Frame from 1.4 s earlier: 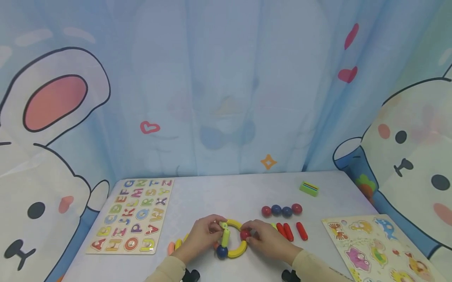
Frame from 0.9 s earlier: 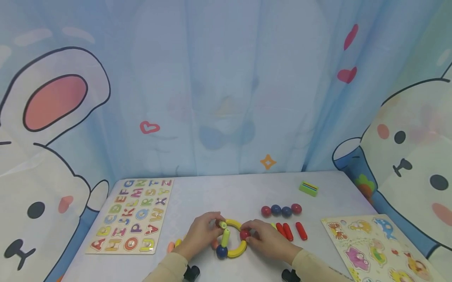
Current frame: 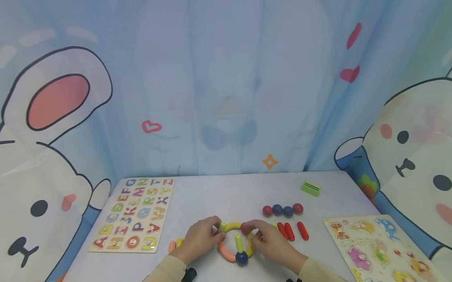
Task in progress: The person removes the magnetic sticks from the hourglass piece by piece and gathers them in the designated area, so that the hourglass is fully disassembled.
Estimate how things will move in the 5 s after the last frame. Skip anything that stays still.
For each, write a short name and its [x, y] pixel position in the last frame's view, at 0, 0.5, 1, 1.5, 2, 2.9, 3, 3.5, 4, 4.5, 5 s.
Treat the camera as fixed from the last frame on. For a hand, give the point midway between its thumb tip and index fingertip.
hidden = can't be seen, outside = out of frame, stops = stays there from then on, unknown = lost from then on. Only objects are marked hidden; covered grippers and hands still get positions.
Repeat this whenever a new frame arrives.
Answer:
light green short magnetic stick: [239, 244] [240, 244] [245, 232] [301, 221] [311, 229] stops
light green short magnetic stick: [222, 227] [222, 229] [221, 229] [220, 228] [220, 228] [221, 229] [221, 229] [221, 232] [225, 234] stops
blue magnetic ball: [242, 259] [243, 260] [243, 257] [243, 257] [243, 257] [243, 257] [243, 257] [247, 252] [251, 235] [251, 232] [251, 229]
red magnetic ball: hidden hidden hidden [215, 234] [215, 234] [216, 236] [217, 237] [219, 242] [224, 245] [227, 246] [227, 248]
red magnetic ball: [244, 227] [244, 227] [242, 226] [244, 227] [244, 227] [244, 227] [244, 227] [239, 224] [229, 217] [225, 219] [225, 219]
yellow curved magnetic stick: [232, 226] [232, 226] [231, 226] [231, 226] [231, 226] [231, 226] [231, 226] [228, 226] [221, 225] stops
yellow curved magnetic stick: [251, 246] [251, 245] [251, 243] [251, 242] [251, 242] [251, 242] [251, 242] [248, 232] [242, 221] [238, 219] [238, 220]
pink curved magnetic stick: [225, 252] [227, 254] [226, 254] [226, 254] [227, 254] [227, 254] [227, 254] [232, 257] [241, 248] hidden hidden
left hand: [237, 229] [237, 232] [236, 233] [236, 233] [235, 232] [237, 233] [238, 235] [237, 238] [239, 243] stops
right hand: [258, 230] [250, 245] [253, 229] [306, 218] [316, 227] [304, 227] [286, 236] [257, 250] [263, 232] [242, 233] [238, 235]

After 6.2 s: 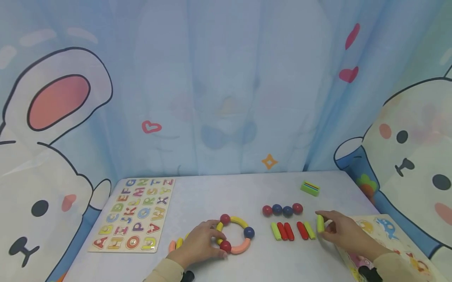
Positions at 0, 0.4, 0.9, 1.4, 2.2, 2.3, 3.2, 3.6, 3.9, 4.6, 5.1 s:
red magnetic ball: [225, 247] [225, 247] [225, 247] [227, 250] [229, 253] [229, 253] [231, 252] [232, 251] [233, 250] [233, 245] [234, 247]
yellow curved magnetic stick: [219, 230] [219, 229] [219, 229] [219, 238] [219, 246] stops
right hand: [326, 222] [323, 227] [323, 226] [284, 225] [240, 252] [239, 252] [242, 251] [242, 250] [244, 248] stops

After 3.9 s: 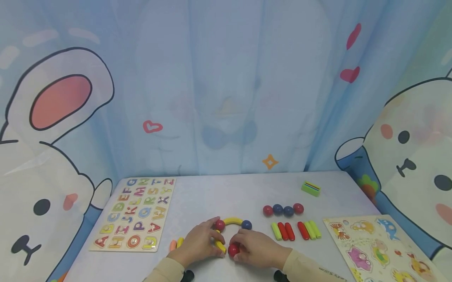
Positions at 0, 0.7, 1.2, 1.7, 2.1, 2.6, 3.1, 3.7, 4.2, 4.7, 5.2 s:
red magnetic ball: [234, 250] [234, 245] [235, 246] [236, 247] [239, 243] [240, 235] [298, 204] [307, 206] stops
right hand: [244, 248] [244, 244] [246, 245] [247, 247] [249, 243] [249, 233] [303, 203] [316, 206] stops

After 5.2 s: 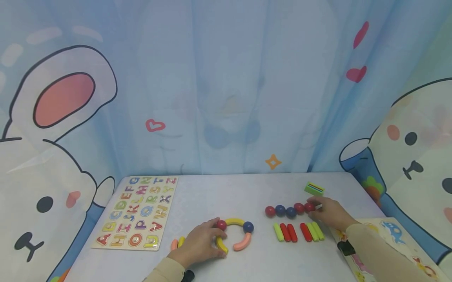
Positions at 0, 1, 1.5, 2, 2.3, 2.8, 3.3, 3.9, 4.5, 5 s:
blue magnetic ball: [248, 227] [248, 227] [247, 228] [247, 227] [247, 228] [247, 228] [247, 228] [243, 224] [231, 222] [224, 221]
red magnetic ball: [221, 225] [221, 224] [220, 224] [220, 224] [220, 224] [220, 225] [221, 225] [219, 235] [225, 249] [229, 250]
yellow curved magnetic stick: [220, 244] [220, 244] [219, 243] [218, 242] [218, 242] [199, 240] [194, 238] hidden hidden hidden
yellow curved magnetic stick: [235, 221] [235, 221] [233, 221] [233, 221] [233, 221] [233, 221] [233, 221] [230, 224] [223, 231] [220, 238]
pink curved magnetic stick: [243, 243] [243, 243] [239, 244] [239, 245] [239, 245] [239, 245] [239, 245] [245, 243] [242, 229] [234, 223]
right hand: [318, 206] [304, 198] [251, 228] [251, 229] [251, 229] [252, 229] [251, 229] [254, 222] [253, 225] [248, 232]

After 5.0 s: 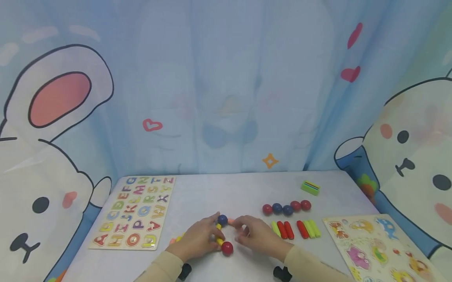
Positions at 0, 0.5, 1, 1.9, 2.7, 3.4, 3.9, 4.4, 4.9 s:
red magnetic ball: [227, 248] [228, 248] [229, 248] [278, 215] [327, 200] [306, 204] stops
right hand: [245, 230] [238, 246] [239, 246] [283, 214] [330, 200] [312, 203] [312, 203] [316, 205] [317, 205]

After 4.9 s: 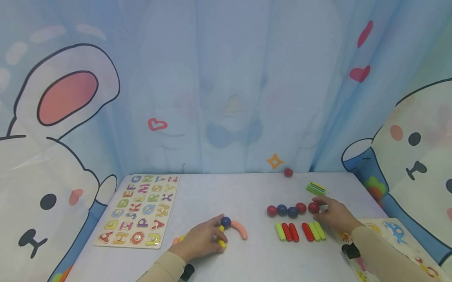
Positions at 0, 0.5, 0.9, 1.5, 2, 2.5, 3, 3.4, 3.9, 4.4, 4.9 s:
blue magnetic ball: [226, 222] [226, 222] [227, 223] [226, 223] [224, 224] [224, 224] [225, 225] [224, 225] [224, 225] [228, 240] [230, 243]
yellow curved magnetic stick: [221, 239] [221, 239] [222, 240] [220, 240] [218, 241] [217, 242] [210, 242] [202, 242] [206, 249] hidden hidden
pink curved magnetic stick: [240, 228] [240, 228] [241, 229] [238, 227] [237, 228] [237, 228] [237, 228] [237, 228] [237, 228] [233, 225] [225, 228]
left hand: [238, 244] [239, 245] [240, 244] [240, 240] [238, 240] [237, 240] [231, 241] [222, 242] [232, 227] [237, 235] [239, 233]
right hand: [322, 207] [320, 201] [257, 223] [246, 226] [246, 227] [246, 227] [246, 226] [247, 226] [251, 228] [252, 218] [249, 232]

